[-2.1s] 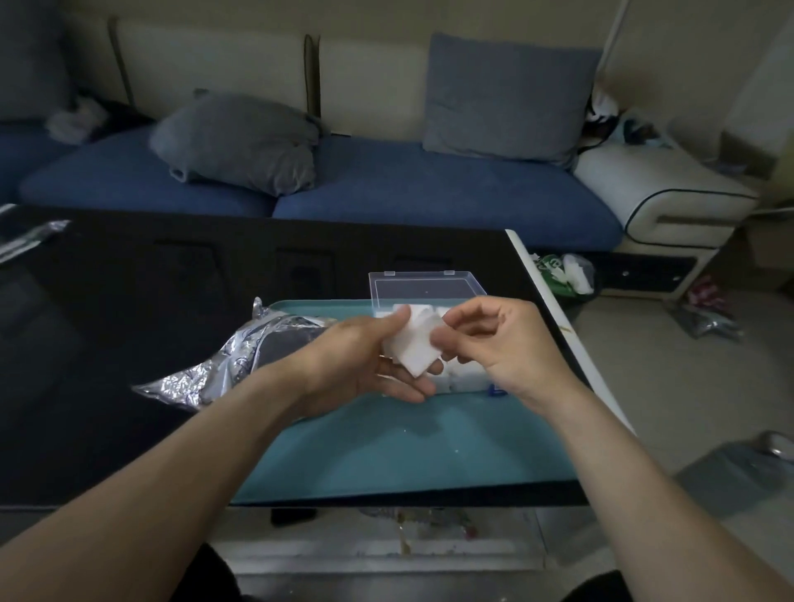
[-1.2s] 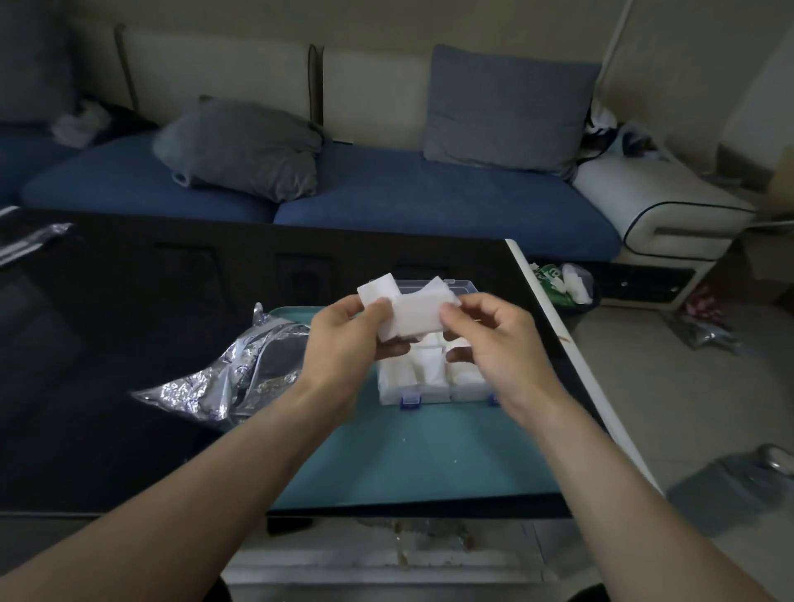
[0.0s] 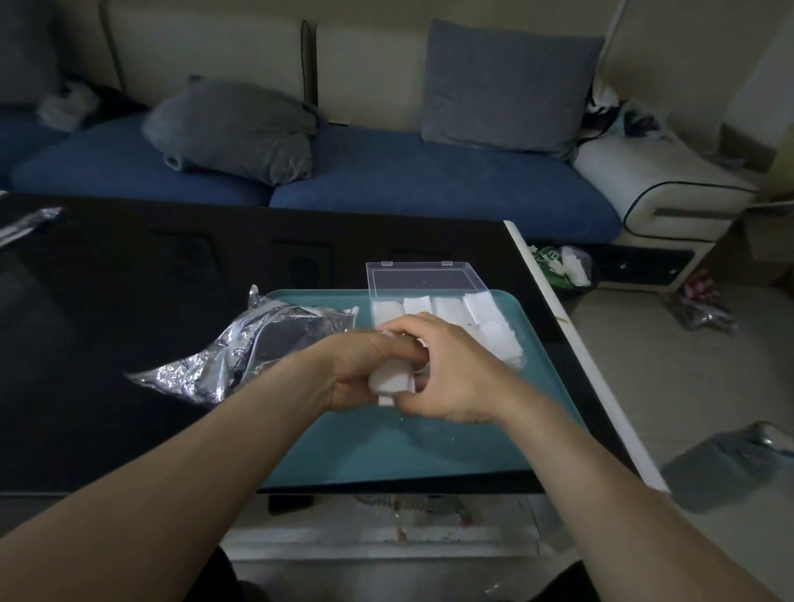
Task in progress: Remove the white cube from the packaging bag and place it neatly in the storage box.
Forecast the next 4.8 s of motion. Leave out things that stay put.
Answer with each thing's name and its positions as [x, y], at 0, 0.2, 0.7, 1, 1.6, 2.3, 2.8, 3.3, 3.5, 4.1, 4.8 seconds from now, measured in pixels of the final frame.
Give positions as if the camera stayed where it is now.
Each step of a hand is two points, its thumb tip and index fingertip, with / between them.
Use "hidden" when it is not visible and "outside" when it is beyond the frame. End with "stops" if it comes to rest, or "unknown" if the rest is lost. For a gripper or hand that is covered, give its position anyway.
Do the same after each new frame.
small stack of white square pads: [392, 379] [391, 380] [375, 413] [380, 410] [404, 291] [379, 310] [380, 320] [382, 309] stops
silver foil zip bag: [254, 348] [254, 348] [254, 348] [254, 348] [254, 348] [254, 348] [254, 348] [283, 355] [257, 362] [272, 310] [304, 335]
left hand: [429, 365]/[434, 353] [423, 353]/[427, 345] [419, 406]/[421, 384] [406, 420]/[410, 365] [399, 340]/[390, 319] [385, 363]/[385, 347] [391, 377]/[386, 354] [285, 348]/[244, 303] [230, 351]/[241, 340] [200, 284]/[227, 293] [237, 325]/[243, 332]
right hand: [387, 402]/[375, 327] [376, 404]/[368, 319] [390, 422]/[376, 366] [396, 401]/[389, 374] [415, 280]/[407, 265] [394, 299]/[382, 293] [372, 317]/[374, 308] [356, 284]/[345, 265] [339, 379]/[305, 301] [341, 287]/[345, 286] [357, 363]/[355, 309]

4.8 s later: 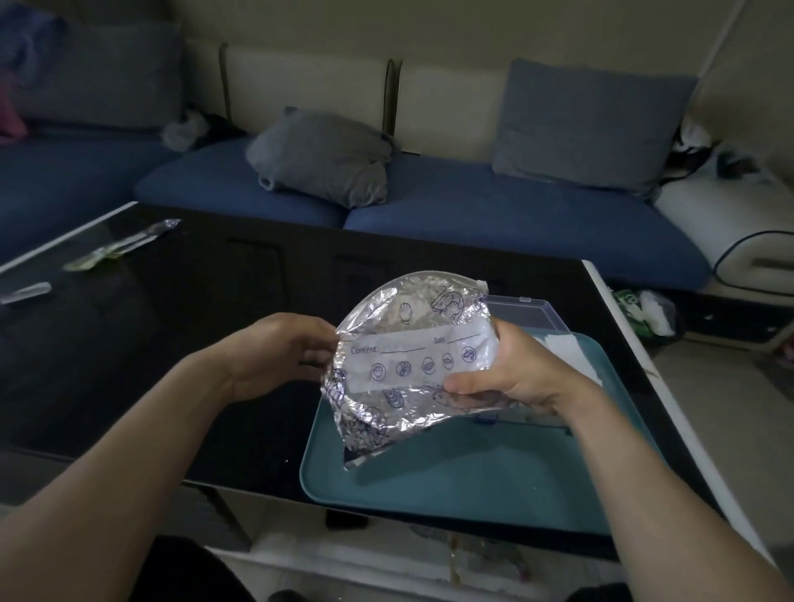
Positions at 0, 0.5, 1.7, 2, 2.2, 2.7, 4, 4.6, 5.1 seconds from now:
small stack of white square pads: [469, 337] [469, 337] [469, 337] [469, 337] [469, 337] [469, 337] [438, 356] [438, 336] [433, 334]
silver foil zip bag: [409, 364] [404, 322] [391, 265] [414, 267] [456, 278] [480, 274] stops
clear plastic storage box with blue latches: [546, 357] [546, 357] [517, 381] [516, 385] [512, 380] [502, 376] [498, 405] [497, 373] [491, 372]
left hand: [344, 345]/[348, 353] [350, 326]/[345, 344] [377, 288]/[345, 267] [403, 304]/[395, 279] [432, 302]/[429, 285] [419, 273]/[430, 272] [414, 383]/[392, 411] [415, 386]/[400, 390] [425, 376]/[400, 366]
right hand: [450, 395]/[445, 341] [446, 338]/[451, 329] [573, 347]/[575, 351] [571, 347]/[575, 334] [567, 339]/[570, 328] [561, 334]/[564, 322] [544, 441]/[560, 394] [530, 414]/[544, 387] [529, 400]/[552, 375]

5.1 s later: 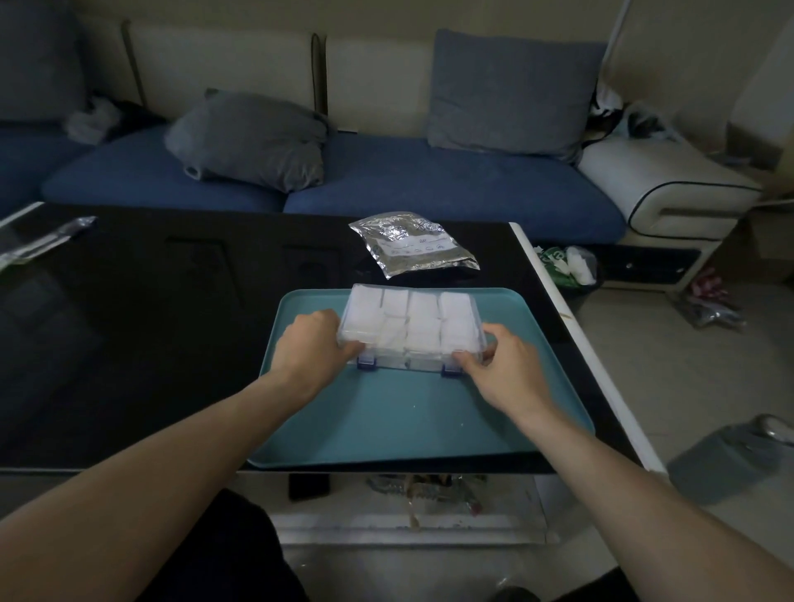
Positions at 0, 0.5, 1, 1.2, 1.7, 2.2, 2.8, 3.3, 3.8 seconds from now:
small stack of white square pads: [363, 302] [365, 301] [366, 300] [365, 301] [360, 294] hidden hidden hidden [428, 291]
clear plastic storage box with blue latches: [411, 326] [411, 326] [411, 324] [411, 324] [404, 321] [419, 320] [430, 316] [449, 309] [472, 316]
left hand: [359, 341]/[335, 336] [361, 341]/[334, 320] [360, 339]/[351, 305] [362, 361]/[353, 313] [349, 362]/[342, 305] [379, 336]/[361, 301] [398, 318]/[379, 297] [413, 295]/[404, 275] [449, 345]/[428, 320]
right hand: [454, 350]/[475, 326] [450, 364]/[481, 325] [457, 362]/[469, 325] [451, 365]/[470, 326] [463, 373]/[463, 325] [457, 351]/[473, 310] [472, 359]/[480, 314] [492, 355]/[512, 344] [519, 348]/[521, 331]

